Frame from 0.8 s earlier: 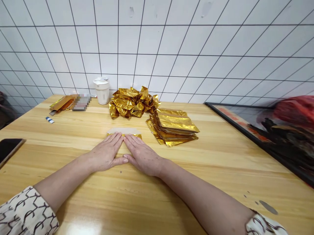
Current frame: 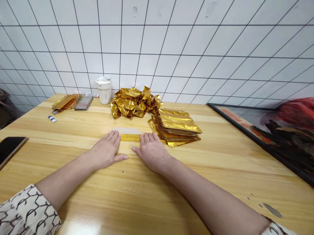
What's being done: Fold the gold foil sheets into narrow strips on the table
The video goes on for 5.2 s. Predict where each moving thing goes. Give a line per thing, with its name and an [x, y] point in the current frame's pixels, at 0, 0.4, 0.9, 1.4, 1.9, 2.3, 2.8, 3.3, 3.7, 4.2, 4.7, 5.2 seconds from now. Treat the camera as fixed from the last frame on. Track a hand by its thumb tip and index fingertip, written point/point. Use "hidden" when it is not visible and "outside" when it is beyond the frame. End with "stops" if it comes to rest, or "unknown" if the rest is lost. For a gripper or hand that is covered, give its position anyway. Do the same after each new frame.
left hand: [128, 157]/[120, 136] [137, 163]/[134, 141] [137, 161]/[133, 139] [136, 161]/[133, 141] stops
right hand: [132, 146]/[141, 136] [132, 146]/[141, 137] [129, 146]/[131, 140] [143, 139]/[136, 140] [144, 140]/[136, 140] [145, 138]/[136, 140] [145, 139]/[136, 138] [142, 135]/[137, 138] [139, 131]/[139, 136] [135, 132]/[138, 132] [135, 133]/[137, 131] [139, 131]/[138, 131]

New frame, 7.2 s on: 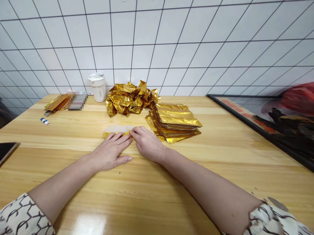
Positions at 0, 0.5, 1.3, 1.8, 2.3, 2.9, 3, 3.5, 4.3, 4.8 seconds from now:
left hand: [133, 157]/[134, 140] [121, 145]/[122, 139] [106, 139]/[111, 135] [105, 135]/[111, 135] [107, 132]/[112, 132] [110, 133]/[114, 135] [111, 134]/[115, 137] [115, 136]/[115, 138] [113, 138]/[116, 140] [112, 135]/[114, 136]
right hand: [136, 139]/[129, 137] [136, 139]/[127, 134] [135, 141]/[125, 134] [135, 141]/[124, 134] [135, 142]/[125, 135] [135, 142]/[124, 135] [135, 142]/[124, 134] [135, 141]/[125, 133] [134, 140]/[129, 138] [130, 135]/[129, 136]

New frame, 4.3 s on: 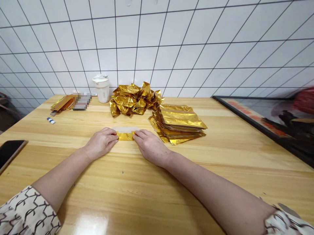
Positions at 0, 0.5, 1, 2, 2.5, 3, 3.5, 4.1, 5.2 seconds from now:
right hand: [137, 141]/[132, 139] [133, 136]/[132, 137] [133, 138]/[131, 136] [134, 139]/[132, 138] [137, 145]/[132, 142] [134, 145]/[130, 142] [132, 141]/[130, 136] [131, 137]/[129, 136] [135, 142]/[131, 139]

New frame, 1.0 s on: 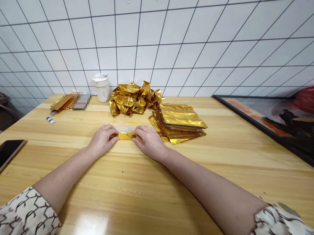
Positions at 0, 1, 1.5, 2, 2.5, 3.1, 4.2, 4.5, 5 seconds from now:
right hand: [132, 137]/[131, 136] [134, 139]/[132, 137] [137, 145]/[131, 142] [134, 145]/[130, 141] [132, 141]/[130, 136] [131, 137]/[129, 135] [134, 142]/[131, 139] [134, 141]/[131, 139] [133, 142]/[132, 145]

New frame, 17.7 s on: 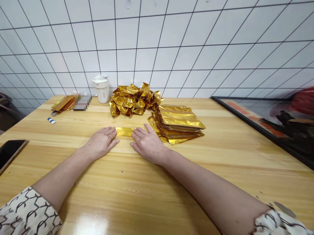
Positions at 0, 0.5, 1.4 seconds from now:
left hand: [119, 139]/[118, 134] [122, 140]/[124, 137] [126, 144]/[123, 130]
right hand: [130, 142]/[130, 136] [131, 141]/[133, 139] [121, 147]/[122, 130]

